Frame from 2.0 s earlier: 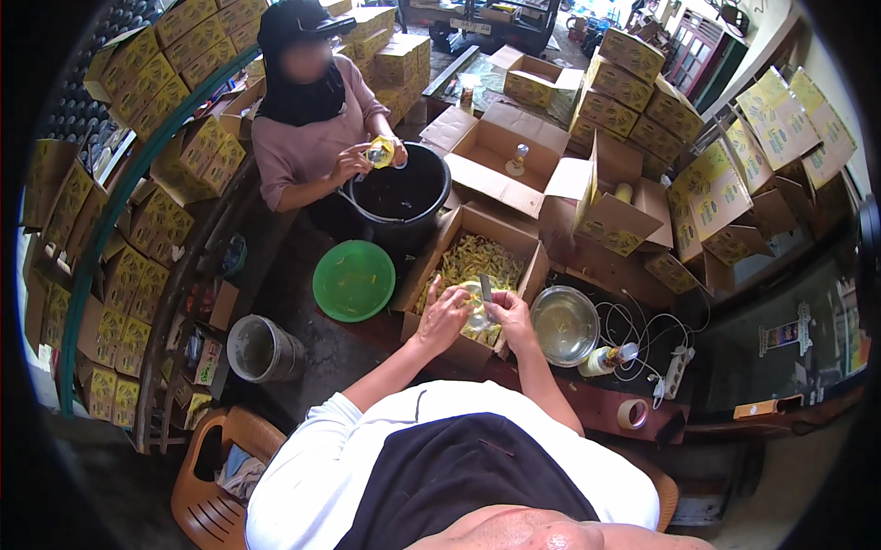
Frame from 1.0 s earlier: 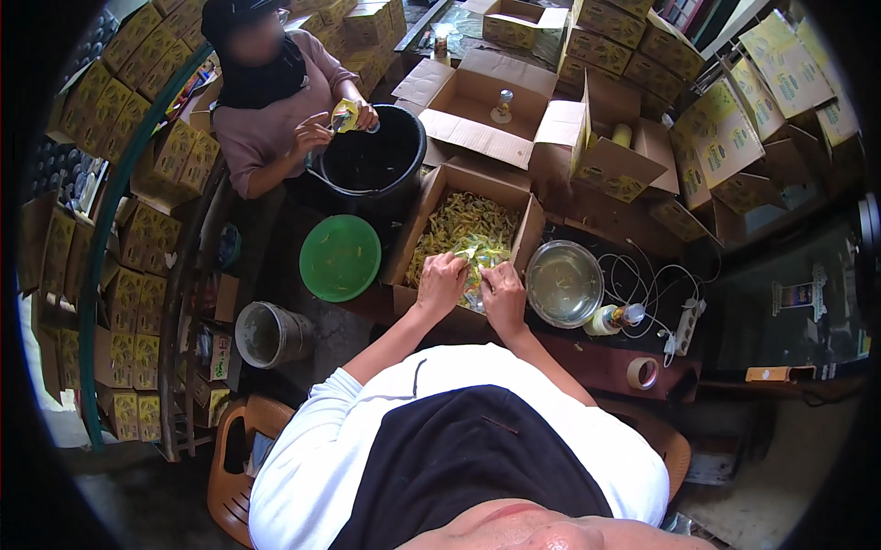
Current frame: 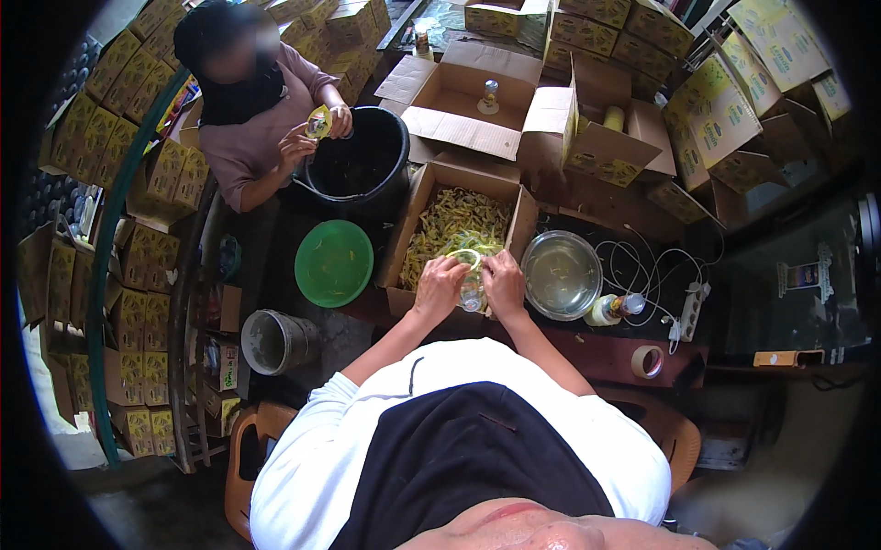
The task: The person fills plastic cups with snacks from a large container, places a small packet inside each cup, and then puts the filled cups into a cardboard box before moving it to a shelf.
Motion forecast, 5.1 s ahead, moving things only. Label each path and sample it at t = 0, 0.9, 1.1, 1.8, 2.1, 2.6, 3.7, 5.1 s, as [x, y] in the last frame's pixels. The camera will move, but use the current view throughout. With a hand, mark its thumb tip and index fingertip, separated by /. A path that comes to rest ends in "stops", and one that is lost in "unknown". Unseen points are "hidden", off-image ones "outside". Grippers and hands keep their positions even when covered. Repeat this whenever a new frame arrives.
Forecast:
clear plastic cup with yellow label: [468, 279] [451, 269] [452, 265] [450, 268] [467, 273] [449, 259] [465, 261] [436, 258]
small metal knife: hidden [518, 264] [494, 272] [491, 262] [492, 261] [507, 244] [481, 276] [550, 279]
left hand: [463, 275]/[468, 268] [459, 270]/[456, 266] [463, 265]/[461, 259] [457, 262]/[456, 260] [470, 267]/[469, 264] [457, 270]/[459, 262] [460, 281]/[463, 276] [440, 258]/[443, 261]
right hand: [485, 269]/[485, 261] [517, 266]/[517, 259] [492, 270]/[489, 262] [491, 267]/[491, 260] [491, 262]/[491, 255] [505, 257]/[507, 249] [479, 272]/[481, 278] [556, 284]/[555, 279]

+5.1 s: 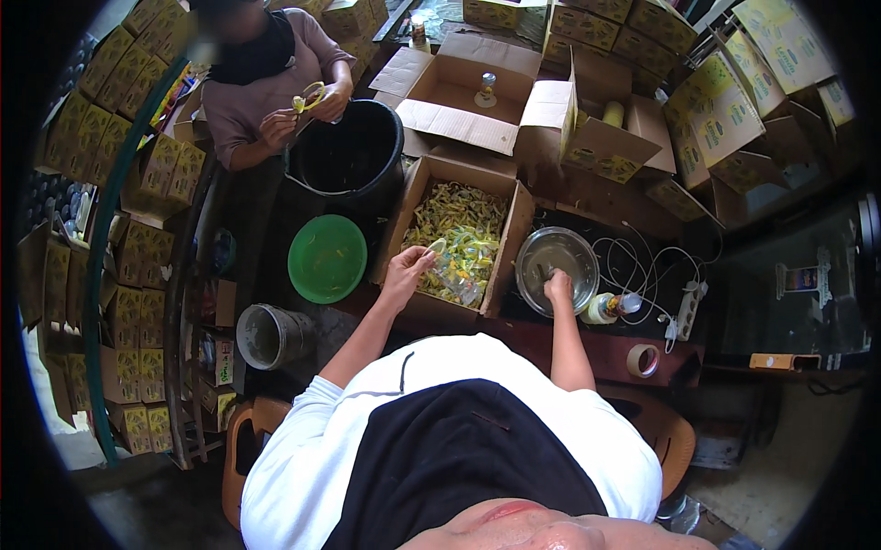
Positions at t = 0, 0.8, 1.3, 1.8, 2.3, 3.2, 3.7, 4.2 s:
clear plastic cup with yellow label: [428, 256] [458, 265] [465, 273] [448, 261] [446, 264] [457, 270] [448, 258] [454, 258]
small metal knife: [545, 275] [488, 264] [484, 265] [479, 266] [465, 254] [473, 258] stops
left hand: [432, 255]/[436, 258] [460, 264]/[460, 258] [467, 275]/[467, 271] [455, 262]/[454, 253] [454, 263]/[455, 257] [458, 275]/[463, 269] [456, 268]/[454, 260] [459, 263]/[455, 257]
right hand: [551, 280]/[550, 275] [486, 266]/[485, 257] [481, 259]/[481, 251] [482, 268]/[482, 261] [469, 261]/[469, 252] [471, 262]/[473, 255] [479, 267]/[480, 261] [484, 264]/[482, 253]

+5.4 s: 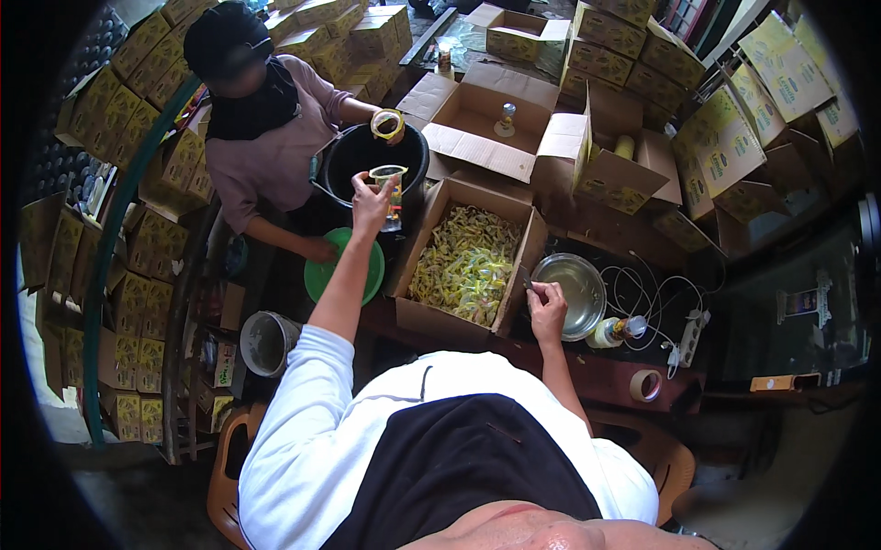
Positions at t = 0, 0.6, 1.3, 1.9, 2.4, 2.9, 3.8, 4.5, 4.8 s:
clear plastic cup with yellow label: [390, 197] [386, 187] [400, 214] [480, 280] [539, 285] [654, 333] [630, 327] stops
small metal knife: [527, 282] [534, 288] [526, 290] [508, 298] hidden hidden [664, 329] [578, 360] [553, 350]
left hand: [396, 178]/[369, 175] [395, 199]/[371, 179] [404, 205]/[392, 192] [483, 290]/[461, 264] [474, 322]/[458, 271] [445, 327]/[443, 284] stops
right hand: [532, 291]/[533, 285] [536, 293]/[538, 288] [531, 295]/[532, 289] [498, 312]/[499, 305] [553, 306]/[564, 297] [662, 345]/[683, 339] [638, 327]/[657, 329] [578, 362]/[586, 353] [581, 364]/[582, 361]

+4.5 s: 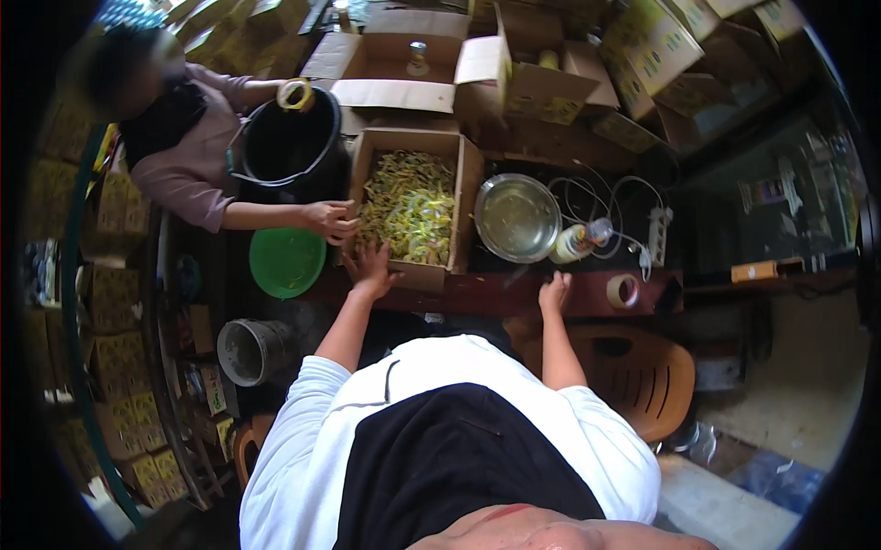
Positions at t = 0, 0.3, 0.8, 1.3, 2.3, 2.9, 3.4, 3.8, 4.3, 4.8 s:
small metal knife: [548, 280] [519, 276] [517, 274] [517, 274] hidden hidden hidden hidden hidden hidden
right hand: [548, 283]/[554, 272] [552, 285]/[553, 281] [489, 282]/[487, 275] [455, 250]/[460, 245] [480, 214]/[483, 209] [455, 204]/[453, 196] [478, 227]/[479, 221] [492, 261]/[493, 252] [462, 206]/[459, 197] [428, 91]/[427, 83]

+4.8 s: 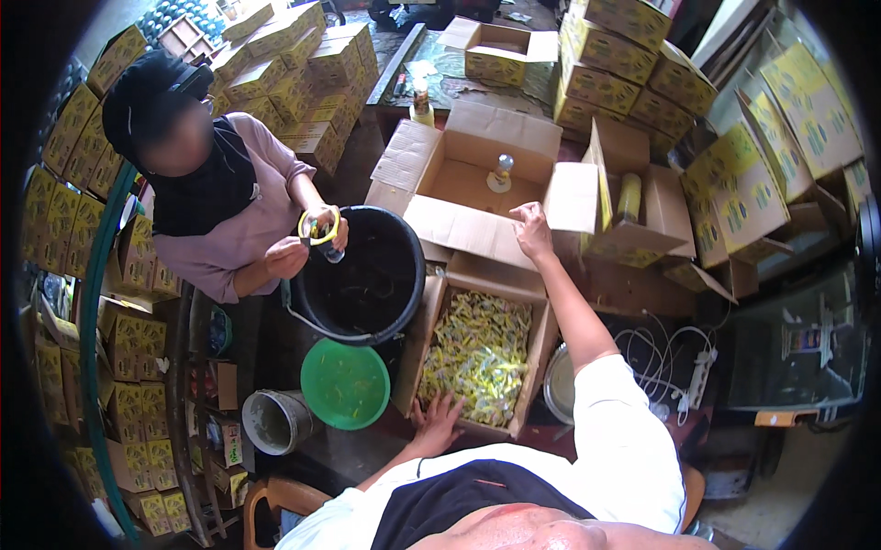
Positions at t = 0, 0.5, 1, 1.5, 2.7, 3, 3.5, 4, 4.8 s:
clear plastic cup with yellow label: [501, 173] [503, 179] [555, 214] [487, 396] [450, 398] [442, 388] [437, 395] [434, 395] [478, 385]
small metal knife: hidden hidden hidden hidden [523, 419] [569, 418] [568, 416] [568, 408] [648, 288]
left hand: [461, 432]/[463, 401] [469, 436]/[468, 405] [468, 428]/[464, 392] [495, 419]/[486, 384] [468, 398]/[463, 377] [460, 390]/[455, 369] [456, 403]/[449, 377] [453, 406]/[448, 379] [499, 397]/[493, 375]
right hand: [513, 225]/[513, 215] [505, 183]/[501, 157] [567, 226]/[574, 218] [515, 405]/[516, 388] [523, 425]/[530, 414] [554, 427]/[563, 429] [561, 427]/[567, 428] [566, 425]/[568, 425] [646, 313]/[653, 311]

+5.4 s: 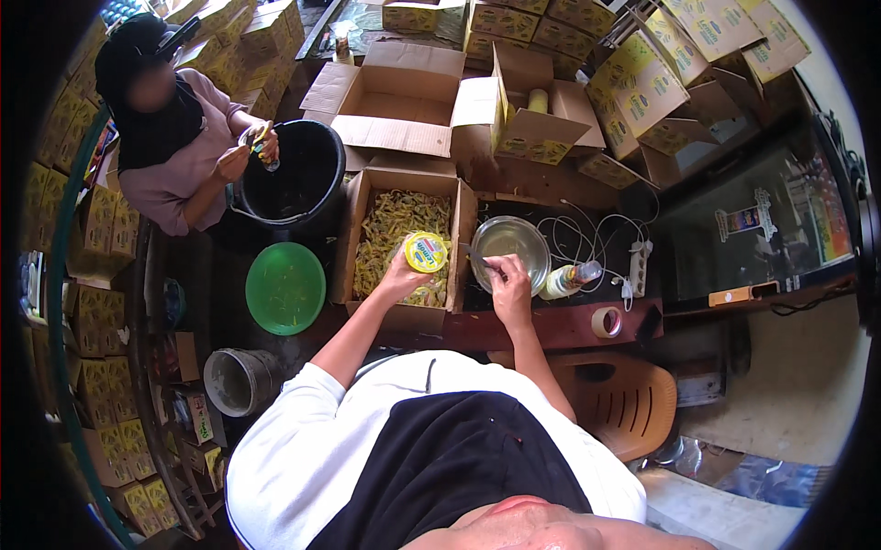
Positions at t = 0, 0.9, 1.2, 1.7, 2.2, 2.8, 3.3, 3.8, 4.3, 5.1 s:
clear plastic cup with yellow label: [424, 254] [443, 250] [462, 243] [502, 236] [520, 246] [525, 248] [429, 207] [306, 192] [314, 195] [306, 195]
small metal knife: [483, 263] [460, 245] [476, 241] [520, 231] [530, 242] [534, 251] [554, 275] [486, 264] [485, 284] [486, 292]
left hand: [438, 273]/[431, 242] [449, 269]/[444, 234] [467, 265]/[459, 226] [507, 254]/[498, 216] [521, 263]/[516, 230] [527, 264]/[521, 232] [440, 220]/[425, 197] [320, 185]/[295, 181] [326, 206]/[308, 191] [311, 200]/[302, 192]
right hand: [491, 270]/[490, 262] [459, 250]/[458, 247] [488, 244]/[488, 242] [532, 242]/[531, 236] [541, 248]/[540, 245] [551, 258]/[545, 255] [558, 280]/[559, 273] [498, 275]/[498, 268] [495, 296]/[497, 291] [496, 307]/[499, 301]

